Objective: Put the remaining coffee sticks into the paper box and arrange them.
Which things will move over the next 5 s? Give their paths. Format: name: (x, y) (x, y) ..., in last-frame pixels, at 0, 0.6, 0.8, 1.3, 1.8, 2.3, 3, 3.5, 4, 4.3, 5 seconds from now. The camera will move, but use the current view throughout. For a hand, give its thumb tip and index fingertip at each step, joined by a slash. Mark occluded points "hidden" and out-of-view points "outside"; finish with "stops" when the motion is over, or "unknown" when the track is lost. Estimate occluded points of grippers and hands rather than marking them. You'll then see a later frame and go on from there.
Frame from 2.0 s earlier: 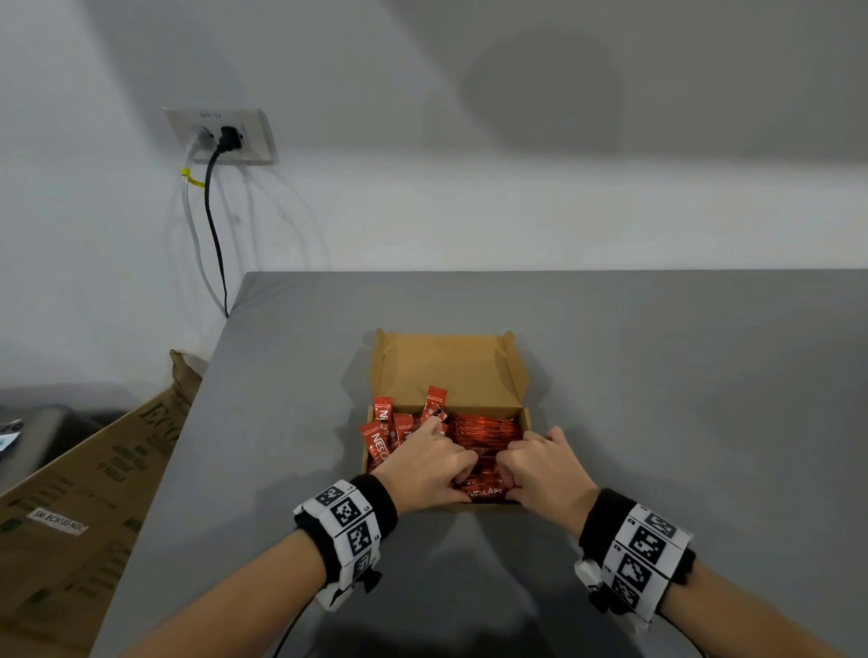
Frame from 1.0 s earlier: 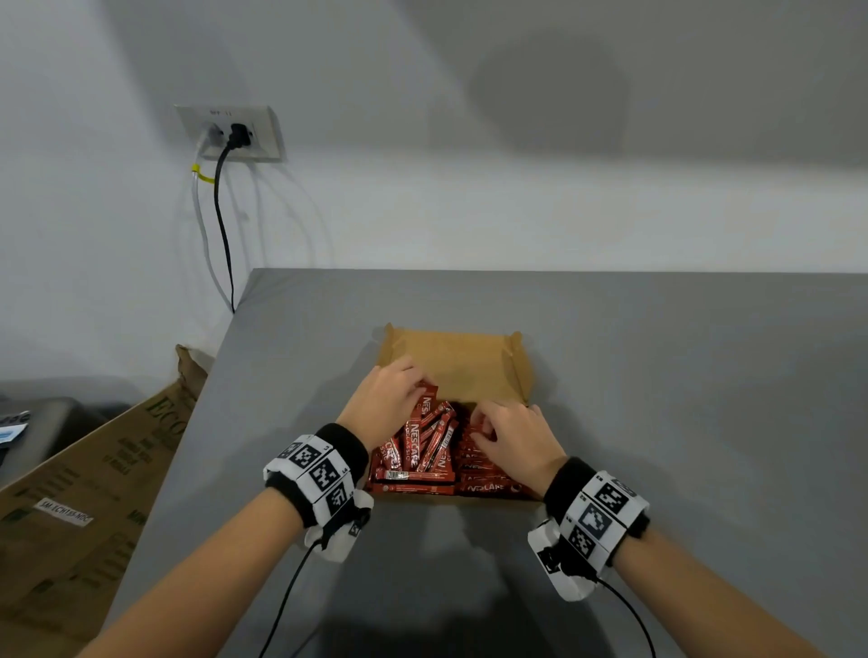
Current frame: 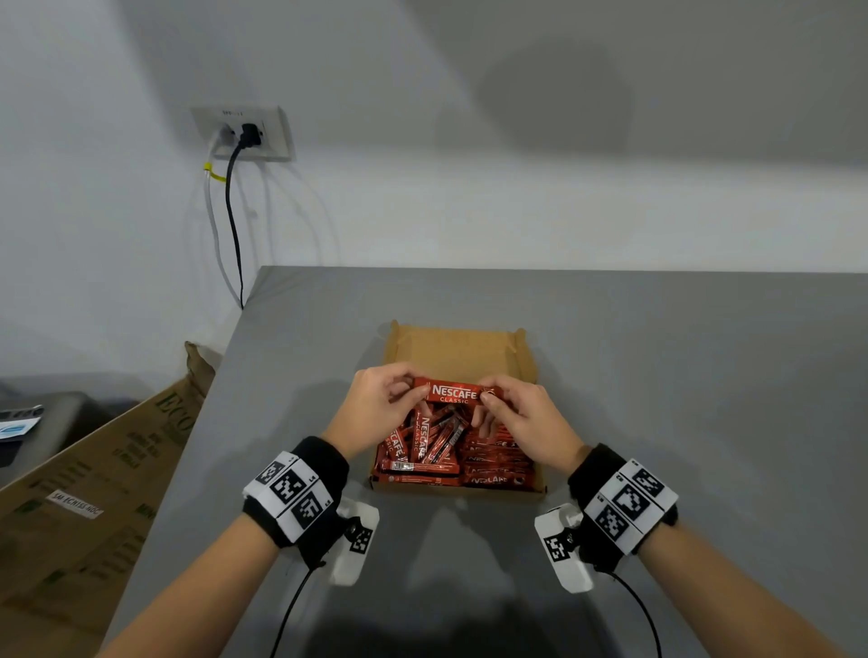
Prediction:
red Nescafe coffee stick: (450, 392) (486, 448) (486, 474) (486, 473) hidden hidden hidden hidden hidden hidden hidden
red Nescafe coffee stick: hidden hidden hidden hidden (438, 415) (437, 387) (461, 399) (477, 390) (468, 405) (494, 442) (484, 468)
red Nescafe coffee stick: hidden hidden hidden hidden hidden (434, 421) (457, 446) (444, 436) (449, 452) (432, 468) (441, 506)
left hand: (427, 389)/(435, 383) (470, 449)/(476, 418) (475, 470)/(480, 455) (477, 465)/(477, 466) (451, 414)/(448, 397) (454, 391)/(451, 385) (462, 399)/(463, 373) (446, 397)/(457, 392) (465, 402)/(471, 380) (463, 425)/(470, 408) (477, 479)/(474, 474)
right hand: (482, 394)/(468, 394) (503, 454)/(501, 449) (502, 478)/(497, 475) (498, 477)/(500, 473) (486, 426)/(488, 431) (493, 417)/(490, 396) (472, 415)/(463, 404) (489, 388)/(482, 416) (477, 409)/(463, 402) (499, 448)/(494, 438) (504, 465)/(499, 472)

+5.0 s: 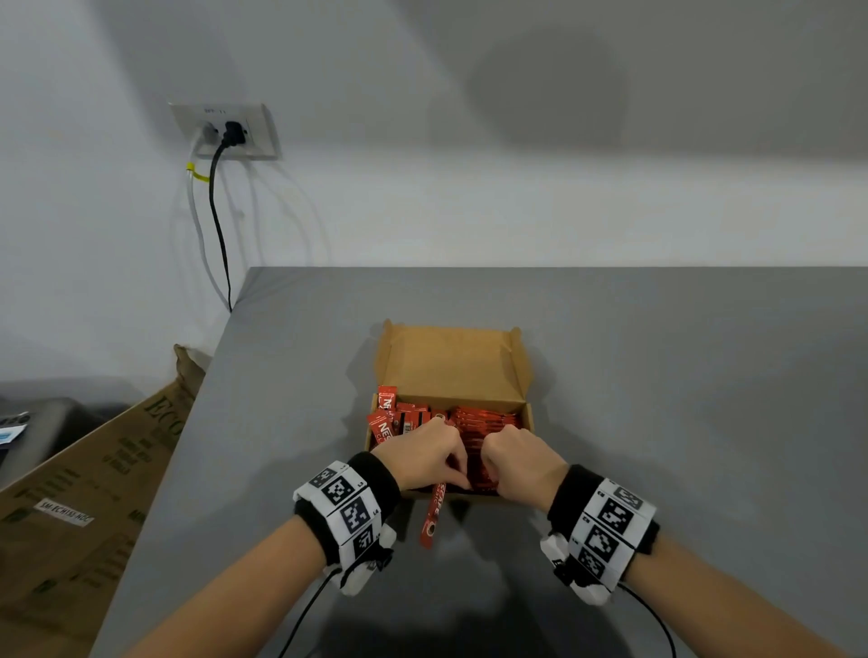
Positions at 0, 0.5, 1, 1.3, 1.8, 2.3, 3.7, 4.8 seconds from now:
red Nescafe coffee stick: (434, 511) (432, 511) (425, 440) (425, 440) hidden hidden hidden hidden
red Nescafe coffee stick: hidden hidden (407, 423) (414, 407) (459, 416) (475, 413) (474, 482) hidden
left hand: (471, 482)/(468, 477) (467, 480)/(462, 479) (429, 411)/(426, 413) (440, 397)/(434, 397) (445, 408)/(449, 397) (457, 413)/(457, 411) (460, 469)/(455, 472) (426, 414)/(431, 414)
right hand: (498, 467)/(493, 475) (498, 474)/(496, 483) (487, 477)/(490, 473) (470, 454)/(474, 455) (472, 410)/(469, 383) (485, 391)/(503, 351) (500, 470)/(492, 477) (489, 482)/(487, 466)

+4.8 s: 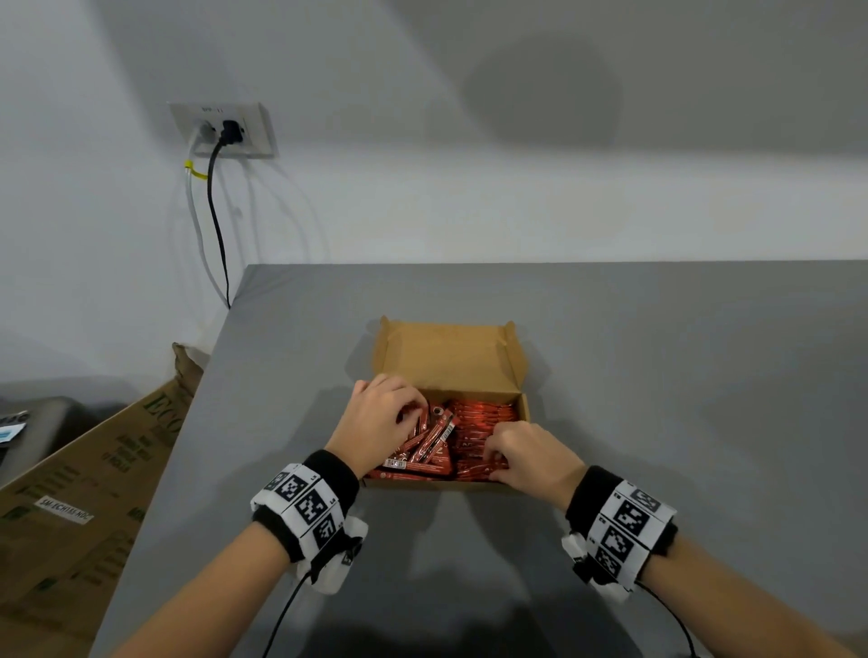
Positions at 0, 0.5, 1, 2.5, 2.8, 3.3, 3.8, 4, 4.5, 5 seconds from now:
red Nescafe coffee stick: hidden hidden hidden (409, 397) (429, 379) (476, 408) (478, 429) (494, 427) (489, 459) (480, 473)
left hand: (422, 404)/(427, 405) (418, 418)/(425, 390) (394, 418)/(394, 373) (403, 371)/(412, 373) (417, 387)/(428, 361) (455, 413)/(467, 399) (471, 424)/(474, 420) (472, 443)/(473, 439) (481, 466)/(465, 455) (473, 472)/(471, 468)
right hand: (485, 470)/(482, 454) (434, 446)/(431, 405) (404, 471)/(402, 400) (421, 396)/(428, 399) (454, 397)/(451, 373) (476, 410)/(484, 387) (477, 431)/(476, 409) (507, 438)/(508, 435) (506, 472)/(501, 463) (497, 467)/(499, 476)

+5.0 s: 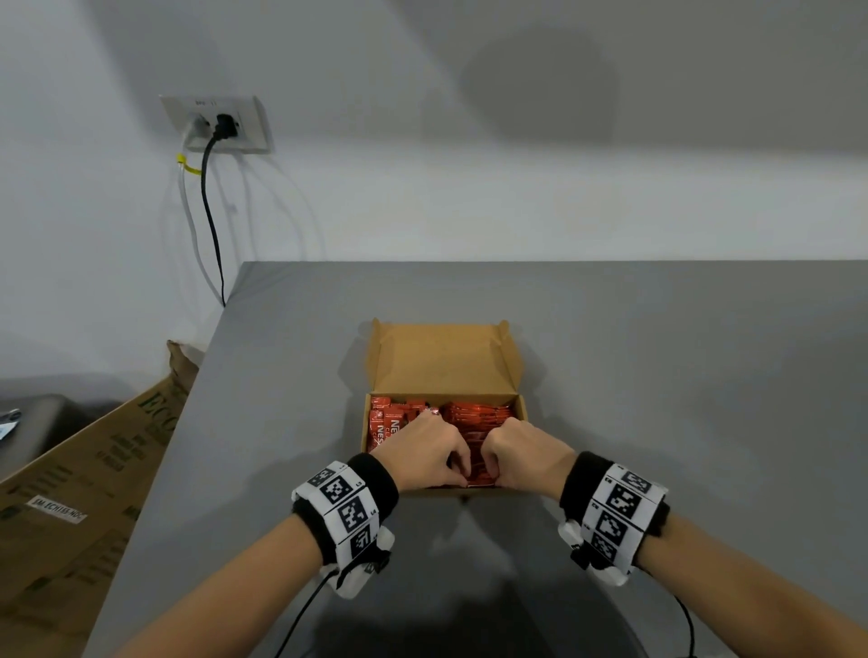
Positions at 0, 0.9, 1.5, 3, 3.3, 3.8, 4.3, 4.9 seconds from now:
bunch of red coffee sticks: hidden hidden hidden (412, 439) (469, 418) (472, 437) (484, 453) (484, 453)
red Nescafe coffee stick: hidden hidden hidden (405, 557) (405, 557) (405, 557) (411, 570) (483, 428)
left hand: (472, 474)/(470, 470) (474, 471)/(470, 459) (470, 472)/(478, 416) (372, 385)/(387, 387) (388, 396)/(399, 399) (428, 422)/(429, 412) (421, 427)/(417, 408) (414, 414)/(410, 394)
right hand: (496, 469)/(498, 478) (502, 470)/(500, 470) (492, 463)/(500, 444) (394, 439)/(400, 406) (464, 405)/(478, 380) (458, 435)/(486, 387) (423, 554)/(409, 535) (487, 429)/(495, 412)

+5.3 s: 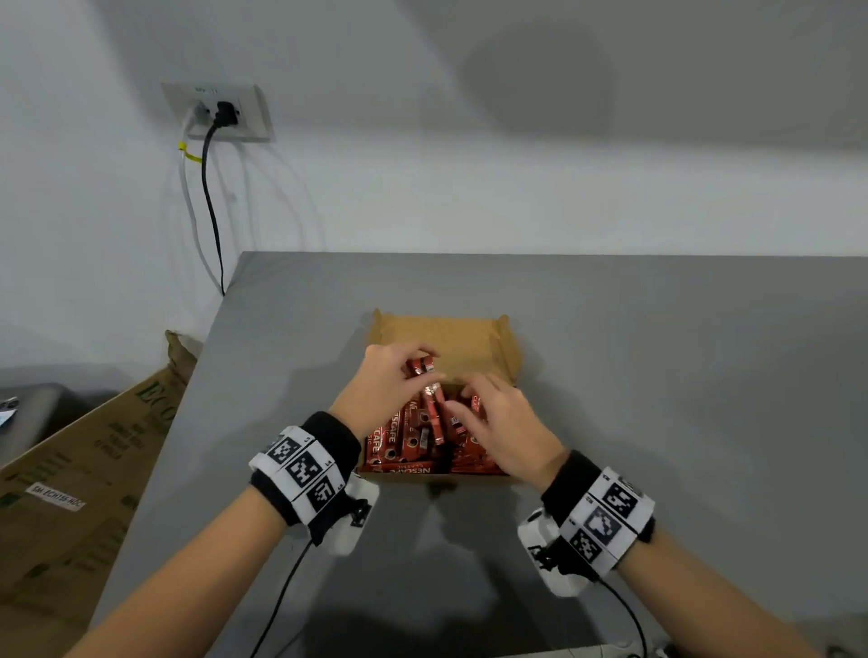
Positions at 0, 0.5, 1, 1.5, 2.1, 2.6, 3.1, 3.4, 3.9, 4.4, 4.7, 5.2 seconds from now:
few red coffee sticks: (430, 399) (444, 427) (459, 411) (485, 425) hidden hidden hidden hidden hidden hidden hidden hidden
handful of red coffee sticks: hidden hidden hidden hidden (417, 428) (392, 428) (410, 412) (484, 402) (474, 413) (480, 417) (480, 417) (471, 421)
left hand: (445, 372)/(441, 352) (440, 414)/(443, 401) (450, 411)/(457, 404) (445, 410)/(449, 402) (388, 386)/(401, 390) (362, 381)/(381, 385) (351, 370)/(373, 363) (383, 382)/(392, 377) (383, 385)/(395, 379) (395, 394)/(401, 390) (394, 395)/(397, 385) (392, 413)/(413, 392)
right hand: (447, 397)/(452, 385) (486, 418)/(502, 398) (457, 419)/(457, 392) (513, 404)/(520, 407) (410, 456)/(415, 414) (396, 449)/(394, 409) (410, 408)/(408, 405) (487, 389)/(491, 392) (465, 408)/(491, 392) (433, 419)/(432, 414) (477, 375)/(481, 394) (476, 408)/(499, 415)

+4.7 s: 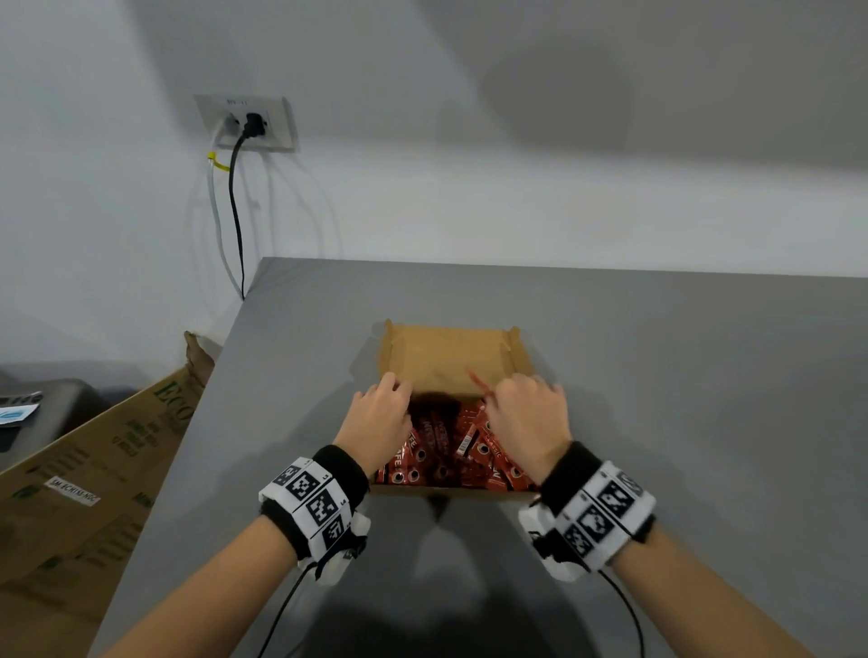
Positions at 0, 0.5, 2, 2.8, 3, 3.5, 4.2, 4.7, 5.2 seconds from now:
handful of red coffee sticks: (484, 442) (493, 438) (489, 427) (498, 437) (499, 433) (482, 434) (486, 435) (488, 436) (495, 434)
small bunch of red coffee sticks: hidden hidden hidden hidden hidden (426, 466) (427, 458) (430, 458) (448, 376)
left hand: (408, 404)/(411, 395) (405, 423)/(427, 402) (422, 389)/(439, 371) (479, 417)/(500, 390) (443, 383)/(456, 378) (435, 452)/(448, 406) (423, 442)/(444, 420) (427, 443)/(446, 428) (463, 393)/(452, 389)
right hand: (492, 388)/(495, 407) (491, 422)/(514, 429) (481, 397)/(492, 407) (490, 414)/(506, 394) (479, 436)/(492, 409) (464, 433)/(479, 413) (499, 416)/(504, 419) (501, 414)/(503, 421) (501, 407)/(505, 413)

